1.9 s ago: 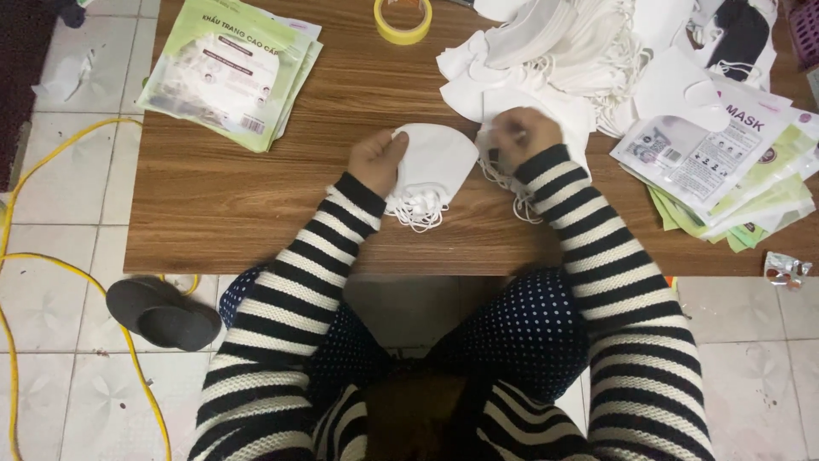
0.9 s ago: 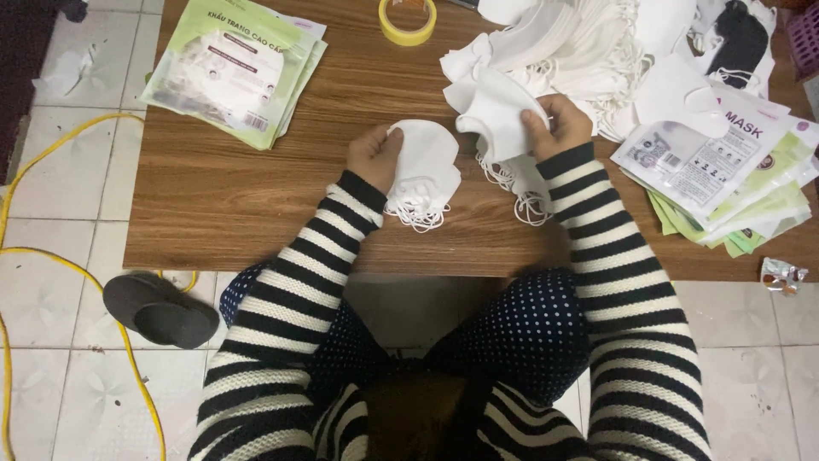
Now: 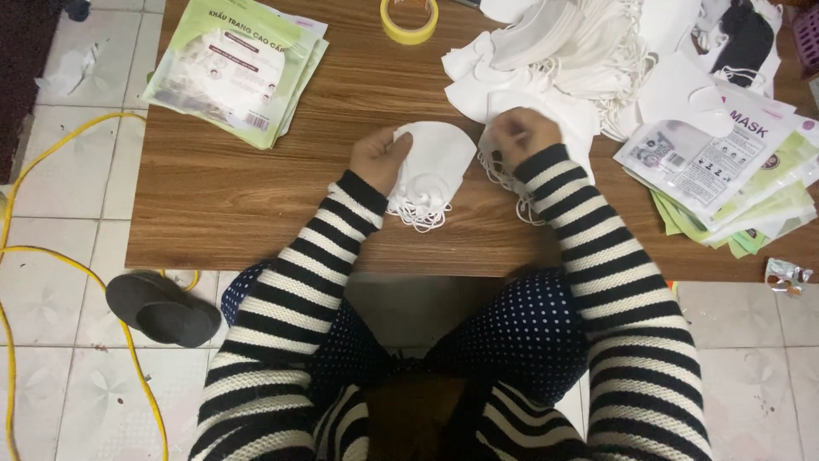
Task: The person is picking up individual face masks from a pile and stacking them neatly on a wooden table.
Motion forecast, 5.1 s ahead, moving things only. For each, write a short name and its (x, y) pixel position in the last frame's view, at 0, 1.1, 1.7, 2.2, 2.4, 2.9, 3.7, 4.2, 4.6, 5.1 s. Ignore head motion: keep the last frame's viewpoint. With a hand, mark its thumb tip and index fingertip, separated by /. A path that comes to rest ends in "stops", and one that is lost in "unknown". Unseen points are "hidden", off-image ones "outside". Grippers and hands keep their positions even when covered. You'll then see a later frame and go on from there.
white face mask: hidden (492, 126) (441, 167) (436, 164) (435, 165) (425, 162) hidden hidden hidden hidden
white face mask: hidden hidden hidden (513, 128) (514, 127) (499, 117) (442, 163) (440, 165) (459, 166) (440, 171)
left hand: (403, 133)/(410, 129) (396, 127)/(402, 123) (411, 138)/(415, 129) (407, 145)/(418, 128) (403, 145)/(417, 125) (403, 141)/(407, 128) (411, 132)/(416, 135) (408, 133)/(414, 135) (407, 133)/(414, 135) (420, 142)/(418, 139)
right hand: (493, 131)/(496, 122) (515, 111)/(519, 109) (458, 153)/(464, 152) (528, 138)/(551, 95) (531, 134)/(547, 92) (521, 115)/(533, 101) (464, 155)/(467, 132) (472, 137)/(472, 127) (485, 135)/(486, 130) (526, 118)/(533, 105)

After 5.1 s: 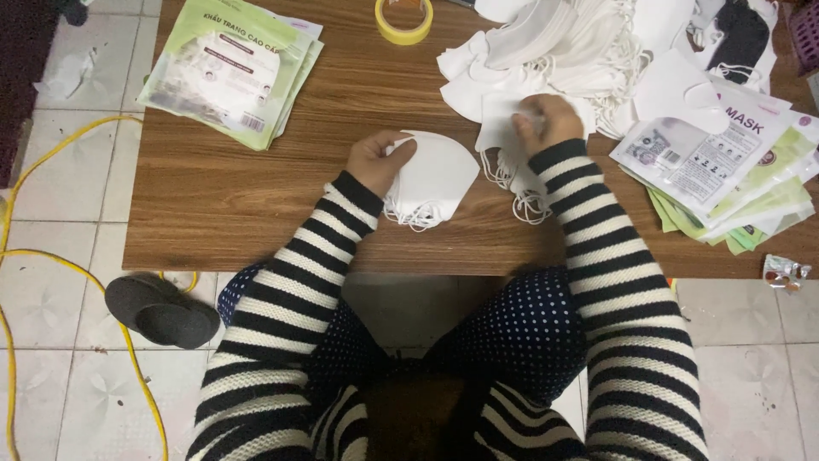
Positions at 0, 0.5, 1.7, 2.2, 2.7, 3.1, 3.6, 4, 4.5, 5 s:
white face mask: (504, 128) (511, 123) (424, 156) (426, 155) (423, 155) (421, 157) (424, 158) (426, 161) (422, 159) hidden
white face mask: hidden hidden hidden hidden hidden (530, 149) (530, 149) (526, 146) (495, 155) (444, 185)
left hand: (413, 141)/(412, 138) (396, 138)/(399, 137) (384, 130)/(382, 106) (388, 130)/(394, 108) (392, 141)/(395, 121) (391, 146)/(401, 132) (393, 148)/(402, 133) (395, 145)/(404, 131) (405, 146)/(404, 133) (422, 157)/(421, 150)
right hand: (519, 116)/(526, 102) (529, 110)/(536, 101) (549, 145)/(557, 126) (550, 165)/(550, 152) (552, 142)/(553, 136) (561, 128)/(566, 114) (540, 154)/(548, 129) (537, 150)/(547, 130) (498, 143)/(504, 135) (450, 174)/(454, 164)

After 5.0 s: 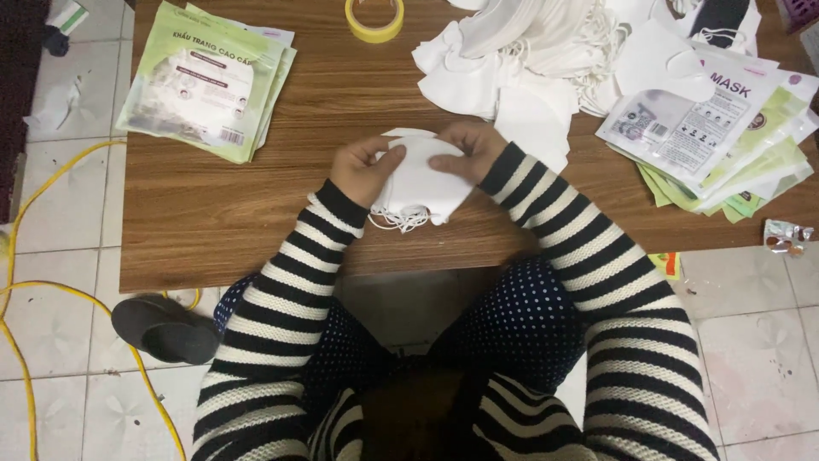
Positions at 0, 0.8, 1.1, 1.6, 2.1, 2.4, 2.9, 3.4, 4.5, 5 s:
white face mask: (424, 177) (415, 168) (410, 165) hidden hidden hidden hidden hidden hidden hidden
white face mask: hidden (509, 126) (510, 128) (439, 172) (421, 178) (417, 163) (415, 167) (413, 164) hidden hidden
white face mask: hidden hidden hidden hidden hidden (517, 137) (517, 137) (517, 137) (424, 179) (417, 164)
left hand: (400, 150)/(399, 143) (384, 145)/(387, 145) (382, 142)/(385, 142) (389, 141)/(392, 138) (400, 148)/(402, 142) (387, 138)/(390, 136) (383, 141)/(386, 141) (384, 139)/(386, 138) (399, 148)/(401, 144) (387, 140)/(387, 138)
right hand: (431, 165)/(434, 154) (515, 127)/(531, 75) (527, 104)/(526, 94) (442, 149)/(444, 139) (424, 156)/(430, 143) (525, 126)/(531, 105) (530, 135)/(544, 107) (532, 134)/(532, 122) (427, 151)/(432, 143) (524, 130)/(536, 102)

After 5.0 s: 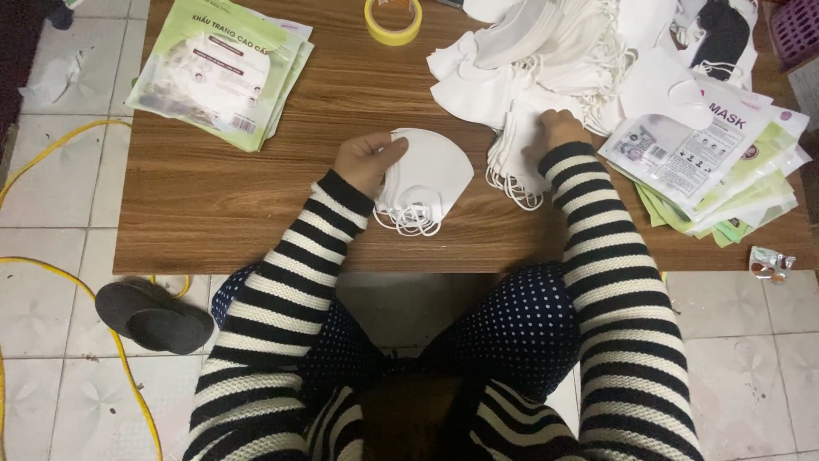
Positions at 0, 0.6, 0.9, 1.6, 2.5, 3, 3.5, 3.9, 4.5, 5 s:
white face mask: (430, 170) (418, 166) (415, 163) hidden hidden hidden hidden hidden hidden hidden
white face mask: (522, 146) (520, 147) (476, 180) (434, 183) (424, 170) (418, 167) hidden hidden hidden hidden
white face mask: hidden hidden hidden hidden (525, 144) (493, 155) (437, 182) (432, 176) (428, 170) (425, 170)
left hand: (403, 144)/(403, 143) (393, 133)/(394, 126) (395, 138)/(398, 132) (421, 154)/(423, 145) (401, 145)/(402, 142) (399, 143)/(404, 138) (415, 150)/(416, 142) (410, 151)/(412, 137) (400, 145)/(415, 138) (398, 147)/(413, 138)
right hand: (531, 148)/(544, 123) (529, 128)/(538, 123) (468, 166)/(476, 138) (433, 172)/(443, 136) (539, 144)/(554, 114) (502, 130)/(512, 117) (441, 162)/(452, 154) (449, 149)/(453, 138) (535, 147)/(546, 127) (530, 133)/(538, 123)

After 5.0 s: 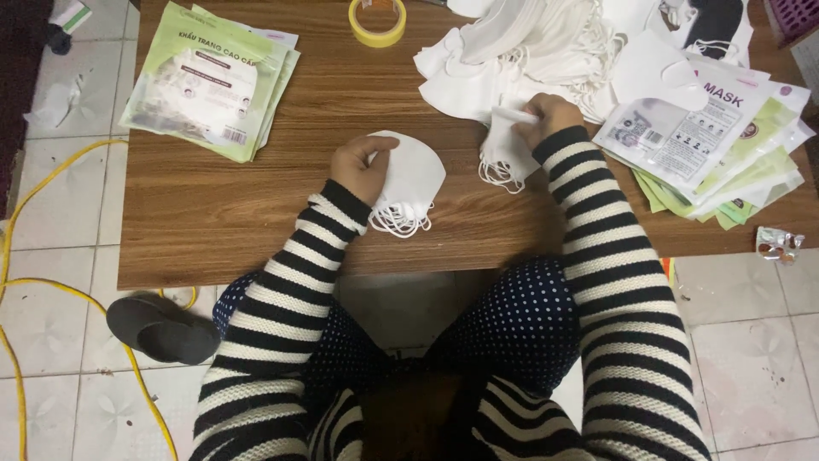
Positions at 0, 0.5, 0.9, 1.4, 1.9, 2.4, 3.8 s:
white face mask: (512, 138) (435, 180) (420, 171) (415, 168) (406, 164) hidden hidden
white face mask: hidden hidden hidden (512, 135) (495, 125) (430, 166) (410, 153)
left hand: (382, 150)/(396, 140) (407, 149)/(407, 143) (393, 144)/(396, 143) (384, 138)/(388, 142) (376, 135)/(378, 134) (390, 139)/(402, 137) (372, 127)/(381, 123)
right hand: (519, 124)/(527, 114) (439, 166)/(443, 151) (466, 130)/(471, 117) (524, 139)/(533, 117) (501, 123)/(513, 107) (433, 167)/(437, 130) (514, 136)/(521, 126)

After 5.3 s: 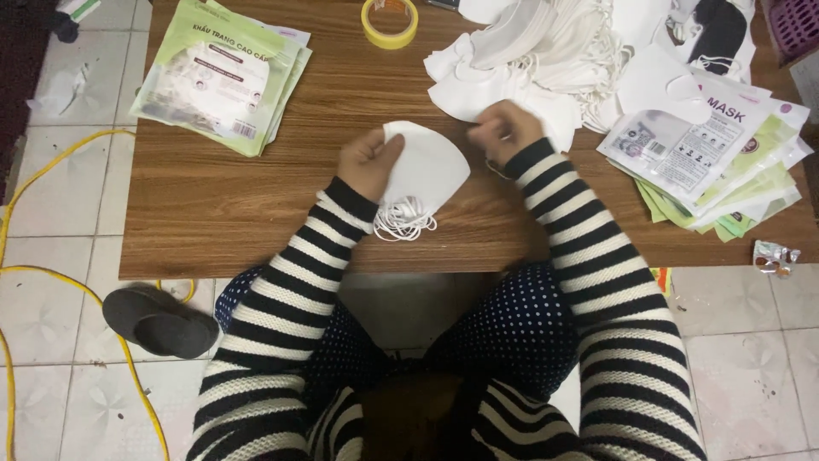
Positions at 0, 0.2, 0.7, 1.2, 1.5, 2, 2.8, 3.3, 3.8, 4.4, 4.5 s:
white face mask: hidden (516, 138) (518, 140) (517, 142) (516, 143) (515, 143) (432, 173) (427, 166) (421, 164) (413, 163) (407, 167)
white face mask: hidden hidden hidden hidden hidden hidden hidden hidden (511, 143) (483, 142) (465, 157)
left hand: (398, 139)/(401, 133) (388, 133)/(393, 127) (388, 132)/(395, 130) (389, 134)/(396, 132) (389, 133)/(394, 131) (392, 133)/(396, 130) (398, 139)/(407, 135) (402, 144)/(407, 136) (388, 132)/(380, 88) (399, 141)/(398, 131) (409, 143)/(404, 134)
right hand: (473, 124)/(481, 116) (526, 136)/(537, 115) (530, 147)/(547, 122) (544, 142)/(550, 130) (546, 136)/(549, 131) (542, 132)/(543, 125) (446, 151)/(449, 143) (454, 137)/(456, 130) (530, 149)/(541, 123) (498, 126)/(503, 120) (479, 138)/(483, 130)

